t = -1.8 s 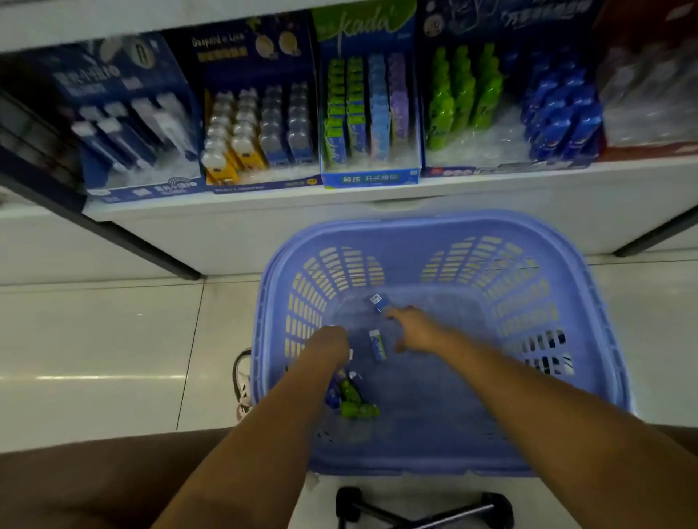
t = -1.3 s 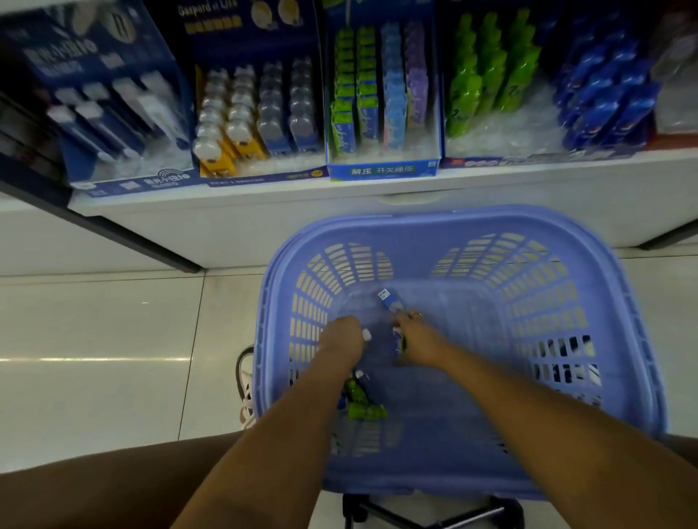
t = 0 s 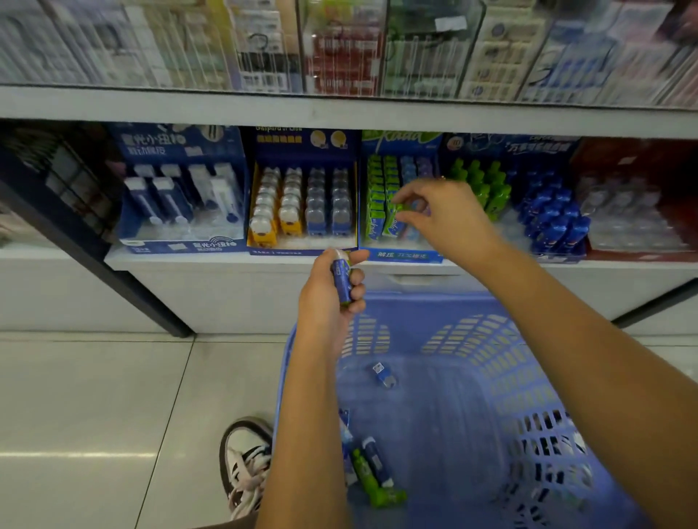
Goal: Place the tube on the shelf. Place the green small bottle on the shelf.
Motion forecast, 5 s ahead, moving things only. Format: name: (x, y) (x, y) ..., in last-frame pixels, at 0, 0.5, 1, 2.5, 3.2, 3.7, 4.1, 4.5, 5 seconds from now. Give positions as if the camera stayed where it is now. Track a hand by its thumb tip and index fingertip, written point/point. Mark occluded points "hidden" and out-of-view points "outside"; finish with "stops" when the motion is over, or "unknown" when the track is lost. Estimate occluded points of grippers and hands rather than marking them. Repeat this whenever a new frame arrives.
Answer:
green and blue Kada eraser: (341, 279) (342, 276) (369, 262) (376, 231) stops
small green bottle: (389, 497) (389, 497) (389, 497) (389, 497) (426, 483) (464, 373) (516, 270) (494, 213) (487, 215)
small green bottle: (364, 473) (364, 473) (364, 473) (364, 473) (374, 480) (404, 422) (456, 308) (461, 288) (472, 276)
left hand: (335, 251)/(369, 256) (328, 245)/(365, 250) (360, 244)/(374, 240) (371, 410)/(366, 411) (359, 453)/(360, 445) (403, 426)/(398, 412) (440, 297)/(453, 284) (450, 279)/(457, 270) (468, 287)/(473, 265)
right hand: (396, 213)/(393, 199) (395, 219)/(394, 206) (380, 265)/(379, 263) (406, 454)/(390, 446) (403, 482)/(411, 479) (457, 372)/(448, 362) (507, 267)/(505, 249) (485, 217)/(486, 194) (479, 222)/(478, 196)

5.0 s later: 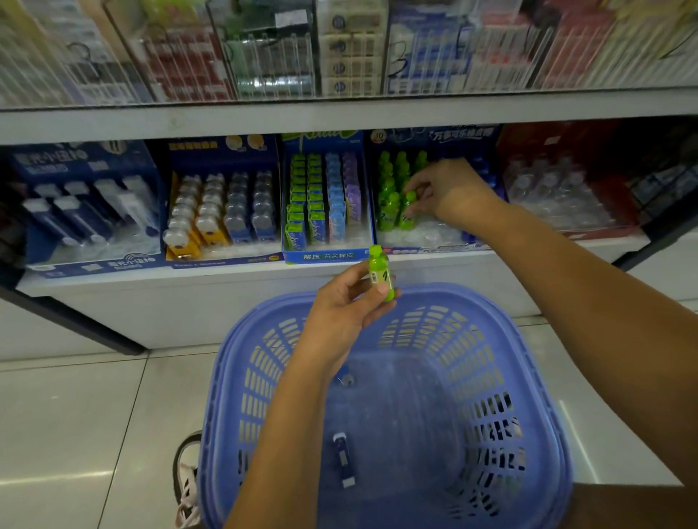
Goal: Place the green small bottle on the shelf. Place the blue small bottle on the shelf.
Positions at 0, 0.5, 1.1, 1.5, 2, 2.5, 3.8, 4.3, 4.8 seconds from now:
small green bottle: (381, 274) (404, 243) (433, 205) (428, 208) stops
navy tube eraser with white tip: (344, 459) (344, 459) (344, 459) (344, 459) (344, 459) (349, 465) (226, 265) (86, 221) (46, 236)
small blue bottle: (295, 472) (295, 472) (295, 472) (295, 472) (295, 472) hidden (191, 303) outside (9, 336)
left hand: (385, 284)/(388, 261) (397, 258)/(400, 241) (421, 275)/(415, 234) (423, 273)/(415, 234) (313, 427)/(311, 420) (299, 444)/(295, 438) (235, 288)/(234, 282) outside/(54, 260) outside/(13, 308)
right hand: (405, 215)/(405, 188) (406, 239)/(400, 221) (430, 208)/(431, 184) (425, 216)/(426, 190) (363, 406)/(359, 386) (344, 450)/(340, 437) (237, 281)/(229, 278) (70, 219)/(78, 210) (33, 227)/(42, 209)

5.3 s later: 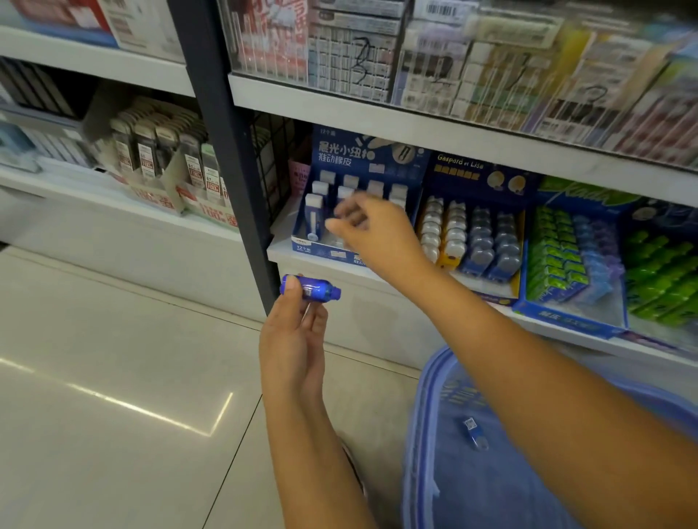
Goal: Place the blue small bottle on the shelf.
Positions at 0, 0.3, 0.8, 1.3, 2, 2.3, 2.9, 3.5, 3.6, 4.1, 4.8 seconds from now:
small blue bottle: (311, 289) (394, 287) (529, 295) outside outside outside stops
small blue bottle: (416, 494) (416, 494) (416, 494) (416, 494) (416, 494) (416, 494) (416, 494) (441, 487) (445, 486) (465, 480) (492, 323)
blue eraser with clear cap: (476, 433) (476, 433) (476, 433) (476, 433) (476, 433) (476, 433) (476, 433) (476, 433) (478, 429) (508, 456) (568, 297)
left hand: (297, 279)/(310, 276) (390, 298)/(384, 266) (517, 310)/(513, 280) (678, 356)/(670, 317) (672, 376)/(672, 321) (672, 377)/(672, 322) (547, 401)/(540, 409) (433, 466)/(422, 456) (435, 469)/(421, 451) (473, 471)/(464, 475) (494, 309)/(499, 317)
right hand: (327, 221)/(335, 216) (411, 280)/(406, 281) (541, 293)/(546, 277) outside outside outside (638, 393)/(655, 401) (486, 467)/(471, 417) (476, 466)/(464, 415) (502, 458)/(509, 458) (586, 298)/(597, 282)

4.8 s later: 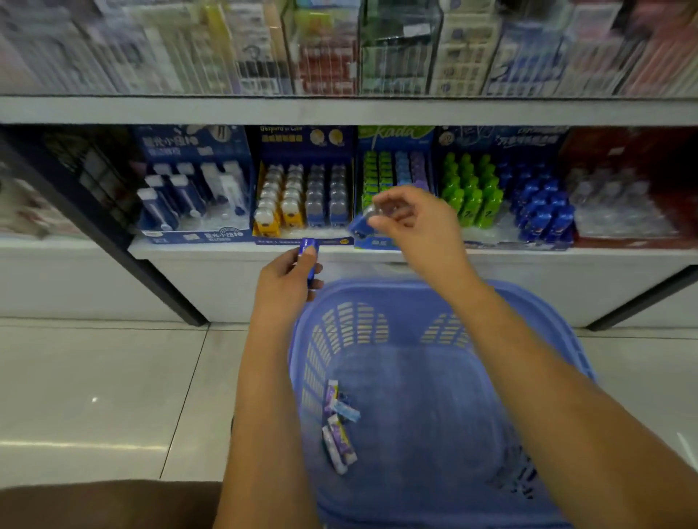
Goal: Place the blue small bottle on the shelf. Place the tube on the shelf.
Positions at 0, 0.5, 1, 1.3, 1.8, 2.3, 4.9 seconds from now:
small blue bottle: (309, 260) (289, 261) (303, 251) (368, 236) (472, 239) (515, 245) (509, 192)
blue eraser with clear cap: (364, 222) (340, 218) stops
purple Kada eraser: (342, 440) (342, 440) (342, 440) (342, 440) hidden hidden (365, 466)
left hand: (308, 247)/(319, 253) (299, 257)/(291, 248) (316, 255)/(312, 238) (388, 253)/(380, 248) (456, 254)/(471, 244) (510, 255)/(512, 237) (364, 436)/(356, 439)
right hand: (370, 219)/(373, 204) (336, 217)/(341, 204) (337, 216)/(334, 205) (356, 245)/(364, 226) (479, 229)/(474, 215) (519, 227)/(518, 223) (350, 386)/(327, 384)

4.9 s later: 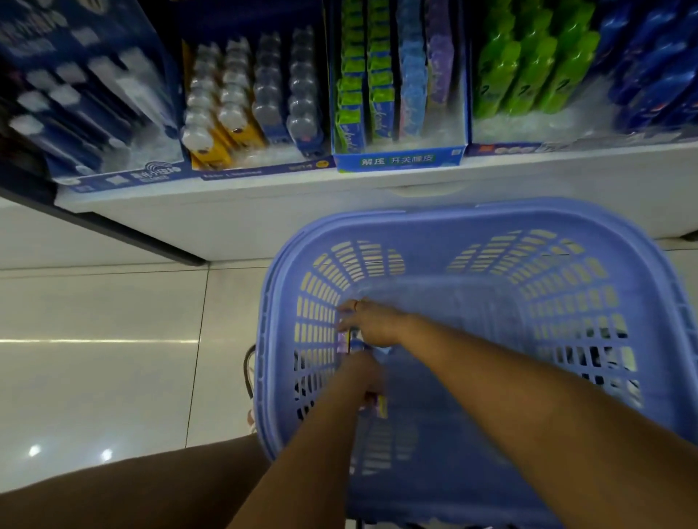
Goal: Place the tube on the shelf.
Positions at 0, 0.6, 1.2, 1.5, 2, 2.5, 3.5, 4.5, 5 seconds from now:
purple Kada eraser: (344, 341) (384, 335) (515, 93) (448, 74) (441, 92) stops
purple Kada eraser: (381, 406) (363, 358) (372, 232) (377, 224) (377, 206) (393, 182) (441, 110) (441, 100) (441, 100)
light blue Kada eraser: (377, 348) (377, 348) (377, 348) (377, 348) (377, 348) (377, 348) (377, 348) (409, 360) (438, 330)
white tube eraser: (355, 395) (355, 395) (355, 395) (355, 395) (355, 395) (355, 395) (355, 395) (355, 395) (382, 364)
left hand: (377, 382)/(370, 381) (366, 346)/(363, 349) (376, 192)/(402, 218) (377, 198)/(408, 204) (381, 189)/(395, 187) (395, 182)/(395, 169) (423, 194)/(407, 127) (360, 366)/(352, 359) (394, 343)/(382, 358)
right hand: (362, 326)/(338, 324) (387, 334)/(384, 325) (520, 78)/(527, 72) (458, 58)/(465, 40) (449, 80)/(455, 65) (441, 183)/(441, 153) (448, 93)/(442, 76) (412, 355)/(408, 348) (448, 342)/(445, 324)

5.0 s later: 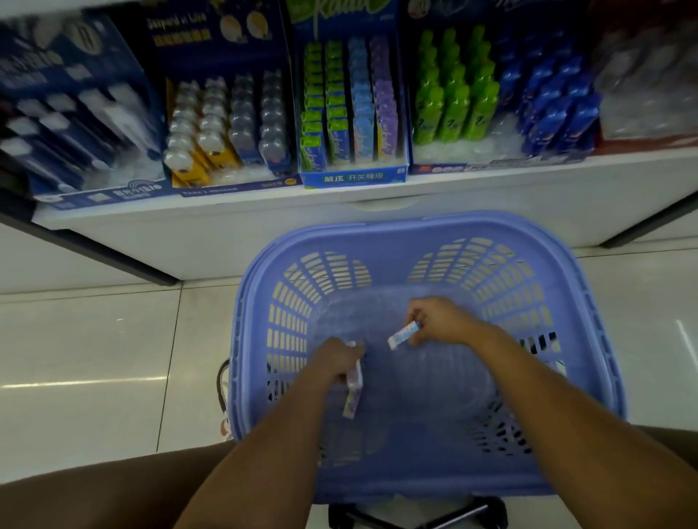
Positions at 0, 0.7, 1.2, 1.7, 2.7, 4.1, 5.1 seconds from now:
light blue Kada eraser: (404, 335) (376, 134) (361, 143) stops
white tube eraser: (353, 369) (287, 245) (277, 226) (140, 167) (92, 136) (108, 137) (108, 137)
blue eraser with clear cap: (359, 359) (359, 359) (359, 359) (359, 359) (359, 359) (378, 350) (237, 133)
purple Kada eraser: (351, 402) (351, 402) (351, 402) (351, 402) (351, 402) hidden (193, 229)
left hand: (364, 348)/(353, 365) (288, 208)/(325, 222) (283, 196)/(311, 193) (196, 162)/(182, 134) (138, 204)/(114, 175) (350, 387)/(346, 385) (236, 228)/(218, 216)
right hand: (412, 344)/(409, 327) (393, 124)/(398, 107) (365, 143)/(367, 129) (180, 145)/(201, 155) (98, 121)/(103, 101) (377, 363)/(377, 340) (236, 133)/(235, 110)

